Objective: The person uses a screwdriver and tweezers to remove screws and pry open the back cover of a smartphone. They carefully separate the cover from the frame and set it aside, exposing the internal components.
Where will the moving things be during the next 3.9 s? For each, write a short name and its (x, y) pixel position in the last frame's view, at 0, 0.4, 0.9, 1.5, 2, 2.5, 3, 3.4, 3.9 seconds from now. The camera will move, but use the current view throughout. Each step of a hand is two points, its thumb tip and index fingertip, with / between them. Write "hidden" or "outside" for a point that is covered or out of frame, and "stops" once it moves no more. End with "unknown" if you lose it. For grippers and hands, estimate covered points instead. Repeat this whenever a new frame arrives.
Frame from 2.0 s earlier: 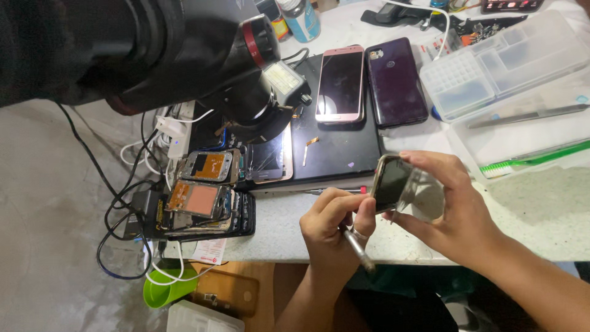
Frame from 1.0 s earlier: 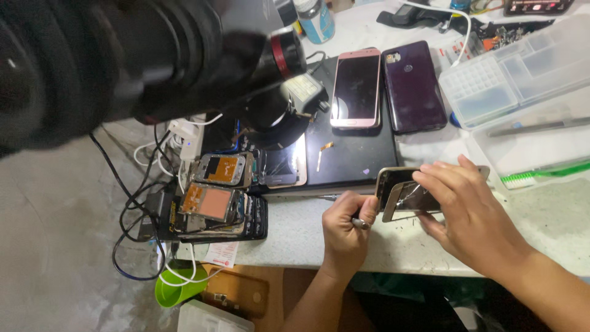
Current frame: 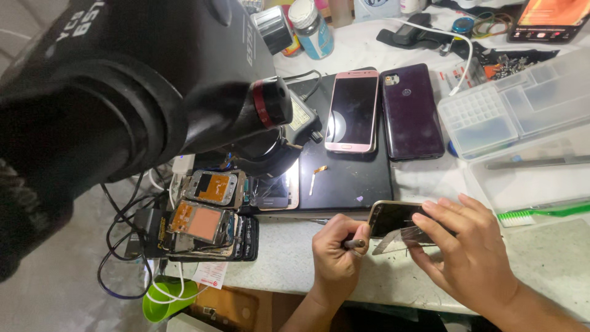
gold smartphone with loose cracked front glass: (412, 222) (414, 223) (410, 224) (403, 213) (401, 216) (401, 217) (402, 215) stops
silver metal precision knife: (355, 243) (352, 249) (289, 266) (309, 218) (319, 227) (322, 230) (317, 218) (346, 250) (320, 217)
left hand: (370, 227)/(368, 232) (367, 229)/(367, 229) (298, 259)/(327, 234) (336, 211)/(328, 202) (352, 216)/(338, 213) (356, 215)/(344, 215) (347, 211)/(334, 208) (372, 221)/(356, 222) (355, 210)/(340, 207)
right hand: (411, 242)/(416, 215) (411, 241)/(416, 220) (410, 241)/(407, 224) (410, 237)/(401, 193) (414, 237)/(411, 202) (414, 238)/(412, 203) (414, 236)/(416, 202) stops

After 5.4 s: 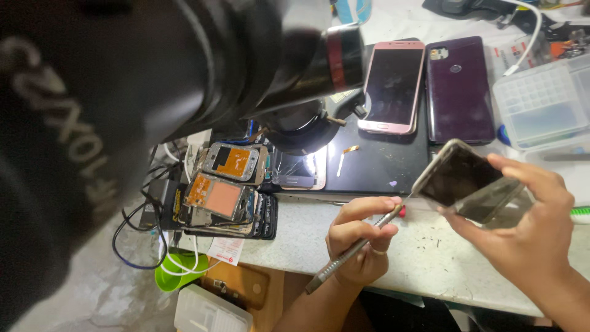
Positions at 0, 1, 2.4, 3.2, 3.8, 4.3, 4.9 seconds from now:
gold smartphone with loose cracked front glass: (466, 183) (453, 170) (439, 168) (440, 164) (442, 170) (439, 200) (434, 192)
silver metal precision knife: (356, 246) (341, 179) (360, 187) (362, 198) (332, 191) (366, 217) (375, 222)
left hand: (397, 230)/(373, 225) (377, 172)/(368, 165) (398, 176)/(386, 175) (402, 181)/(391, 181) (370, 181)/(364, 179) (402, 194)/(398, 185) (411, 203)/(406, 195)
right hand: (448, 213)/(501, 167) (429, 201)/(489, 149) (423, 198)/(470, 146) (423, 196)/(473, 145) (426, 202)/(475, 149) (432, 230)/(419, 209) (435, 229)/(413, 212)

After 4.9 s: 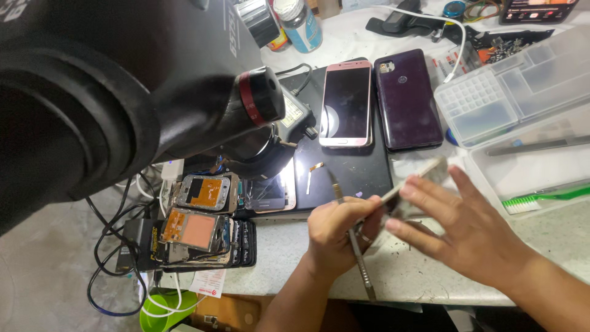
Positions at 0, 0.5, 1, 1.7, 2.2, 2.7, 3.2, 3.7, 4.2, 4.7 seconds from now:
gold smartphone with loose cracked front glass: (402, 197) (405, 191) (426, 193) (423, 199) (421, 201) (417, 205) (414, 208) (417, 215) (419, 219) (412, 225)
silver metal precision knife: (350, 234) (365, 245) (345, 236) (355, 232) (352, 235) (355, 236) (347, 230) (357, 257) (353, 245) (360, 265)
left hand: (382, 211)/(375, 204) (388, 213)/(382, 203) (358, 239)/(379, 180) (387, 207)/(375, 202) (386, 201)/(371, 197) (389, 202)/(376, 203) (382, 202)/(377, 200) (382, 211)/(380, 216) (391, 216)/(379, 214) (389, 218)/(385, 219)
right hand: (412, 232)/(386, 219) (402, 220)/(446, 152) (409, 208)/(439, 133) (403, 213)/(421, 141) (402, 218)/(421, 144) (404, 228)/(417, 147) (403, 231)/(414, 151) (402, 238)/(403, 154) (398, 229)/(401, 162) (389, 231)/(405, 162)

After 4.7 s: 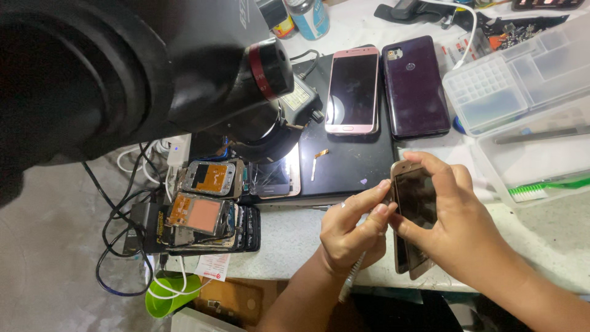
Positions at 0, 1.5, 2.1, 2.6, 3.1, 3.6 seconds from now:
silver metal precision knife: (362, 251) (366, 246) (372, 255) (364, 247) (353, 235) (355, 232)
left hand: (392, 206)/(388, 207) (391, 200)/(388, 202) (396, 198)/(388, 207) (395, 202)/(385, 204) (393, 200)/(380, 198) (394, 200)/(383, 194)

